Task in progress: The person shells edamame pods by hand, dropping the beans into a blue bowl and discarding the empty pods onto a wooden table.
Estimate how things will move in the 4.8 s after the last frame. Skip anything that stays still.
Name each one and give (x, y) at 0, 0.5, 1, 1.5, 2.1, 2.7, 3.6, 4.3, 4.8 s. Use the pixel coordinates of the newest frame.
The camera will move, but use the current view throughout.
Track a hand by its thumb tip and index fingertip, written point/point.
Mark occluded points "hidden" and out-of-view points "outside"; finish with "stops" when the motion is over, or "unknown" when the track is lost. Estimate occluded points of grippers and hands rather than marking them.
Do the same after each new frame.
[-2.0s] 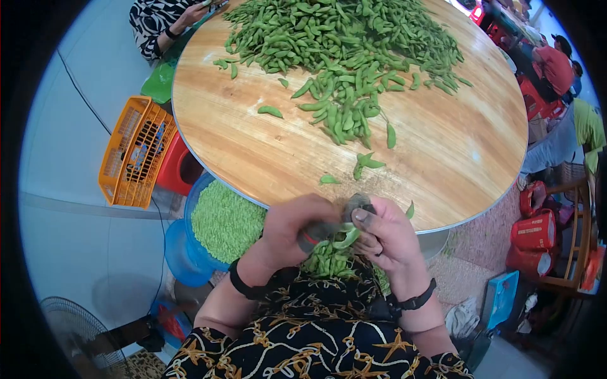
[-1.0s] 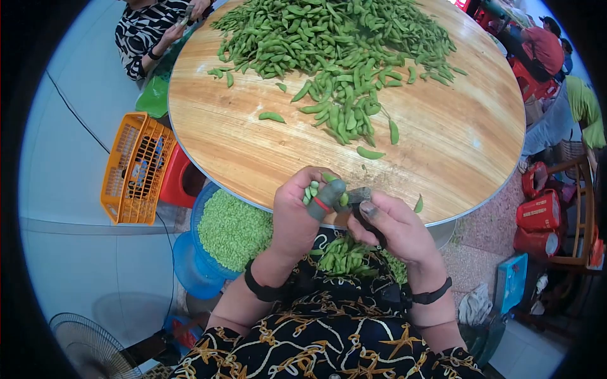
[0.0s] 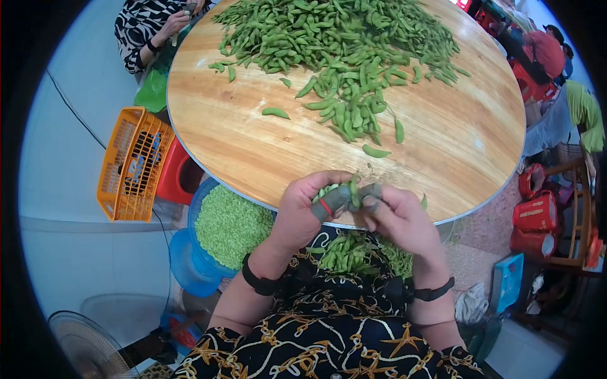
green edamame pod: (276, 112) (276, 112) (276, 112) (272, 130) (326, 184) (325, 185) (358, 221) hidden hidden
green edamame pod: (377, 152) (377, 152) (377, 152) (377, 152) (377, 152) (377, 152) (373, 153) (351, 181) (345, 198)
left hand: (346, 197)/(349, 175) (334, 220)/(352, 202) (198, 181)/(192, 172) (228, 197)/(220, 174) (322, 176)/(318, 171) (339, 195)/(334, 181) (341, 206)/(359, 190) (352, 174)/(348, 175) (349, 185)/(348, 184)
right hand: (370, 196)/(367, 205) (351, 190)/(347, 202) (298, 212)/(304, 209) (284, 135)/(291, 129) (344, 193)/(332, 209) (345, 201)/(344, 207) (385, 165)/(393, 162) (375, 187)/(366, 207) (359, 203)/(357, 214)

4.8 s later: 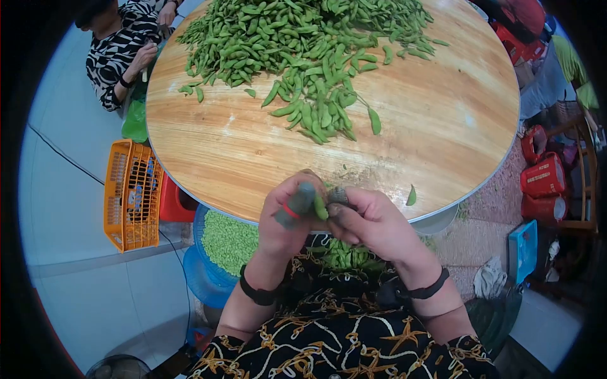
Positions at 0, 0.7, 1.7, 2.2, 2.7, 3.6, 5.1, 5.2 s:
green edamame pod: (375, 121) (375, 121) (375, 121) (367, 125) (343, 183) (328, 213) hidden hidden
left hand: (316, 196)/(316, 195) (325, 200)/(320, 173) (305, 188)/(311, 179) (315, 198)/(318, 182) (326, 189)/(328, 173) (306, 204)/(307, 197) (316, 195)/(315, 187) (321, 196)/(320, 188)
right hand: (331, 213)/(330, 225) (330, 194)/(334, 190) (380, 208)/(390, 205) (376, 134)/(389, 130) (347, 194)/(354, 189) (336, 205)/(336, 219) (342, 205)/(345, 225) (341, 206)/(343, 222)

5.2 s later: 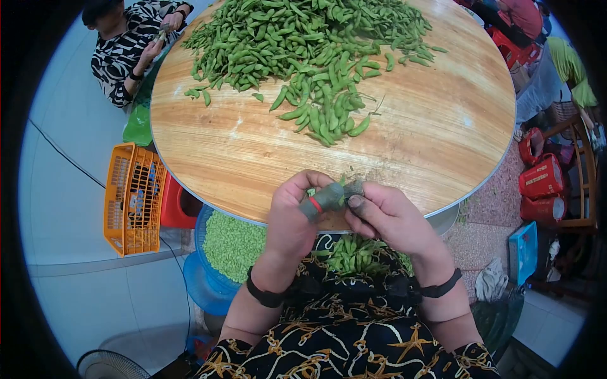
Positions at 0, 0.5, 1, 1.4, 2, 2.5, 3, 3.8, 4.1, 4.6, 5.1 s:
green edamame pod: (341, 196) (327, 190) (310, 200) (336, 207) hidden hidden hidden hidden hidden hidden hidden
green edamame pod: (319, 138) (319, 138) (314, 147) (313, 157) (319, 195) (330, 196) (332, 186) (348, 193) (352, 200) hidden hidden
left hand: (332, 193)/(331, 185) (334, 198)/(331, 188) (302, 198)/(309, 189) (324, 213)/(334, 208) (312, 194)/(317, 185) (328, 205)/(324, 203) (333, 195)/(334, 177) (325, 195)/(329, 179) (289, 174)/(288, 161) (304, 176)/(301, 159) (316, 182)/(317, 172)
right hand: (351, 202)/(353, 218) (343, 192)/(345, 206) (330, 159)/(341, 155) (328, 167)/(339, 160) (339, 200)/(340, 221) (344, 204)/(345, 219) (351, 192)/(354, 206) (338, 174)/(333, 181) (345, 141)/(358, 144) (326, 159)/(336, 155) (340, 165)/(336, 175)

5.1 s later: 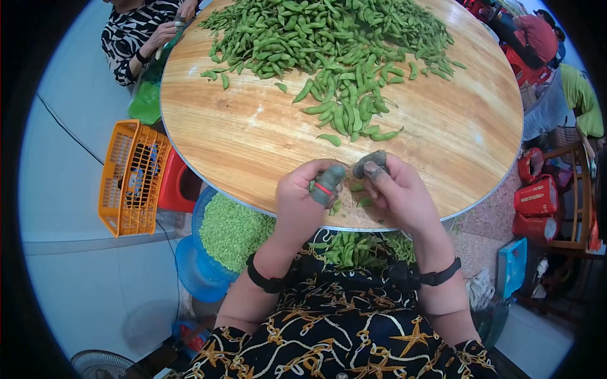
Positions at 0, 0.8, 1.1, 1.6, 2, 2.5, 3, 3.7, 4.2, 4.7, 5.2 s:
green edamame pod: (340, 176) (349, 186) (353, 180) hidden hidden hidden hidden hidden hidden hidden hidden
green edamame pod: (384, 136) (384, 136) (384, 136) (362, 178) (349, 186) (353, 201) (352, 179) (365, 178) hidden hidden hidden
green edamame pod: (330, 139) (330, 139) (330, 139) (330, 139) (330, 139) (330, 139) (330, 139) (330, 139) (330, 139) (315, 189) (366, 165)
left hand: (342, 180)/(342, 170) (350, 184)/(347, 182) (337, 181)/(339, 171) (355, 196)/(359, 176) (341, 184)/(340, 173) (348, 193)/(347, 188) (350, 186)/(346, 163) (357, 175)/(351, 166) (338, 181)/(346, 173) (306, 185)/(317, 179) (343, 184)/(349, 168)
right hand: (367, 166)/(360, 176) (358, 189)/(358, 203) (368, 172)/(362, 172) (372, 181)/(372, 185) (369, 192)/(365, 212) (363, 201)/(364, 216) (367, 191)/(363, 198) (367, 156)/(366, 166) (342, 164)/(345, 166) (366, 206)/(370, 191) (372, 180)/(374, 175)

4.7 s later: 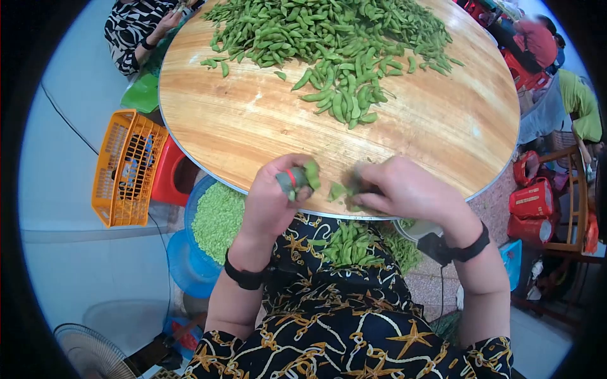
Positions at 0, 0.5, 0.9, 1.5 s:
green edamame pod: (312, 173) (364, 152) (359, 178) (364, 188)
left hand: (303, 168)/(315, 162) (342, 165)/(347, 151) (352, 167)/(352, 164) (363, 179)/(363, 175)
right hand: (364, 191)/(368, 176) (371, 163)/(373, 160) (377, 185)/(376, 201) (380, 185)/(379, 202)

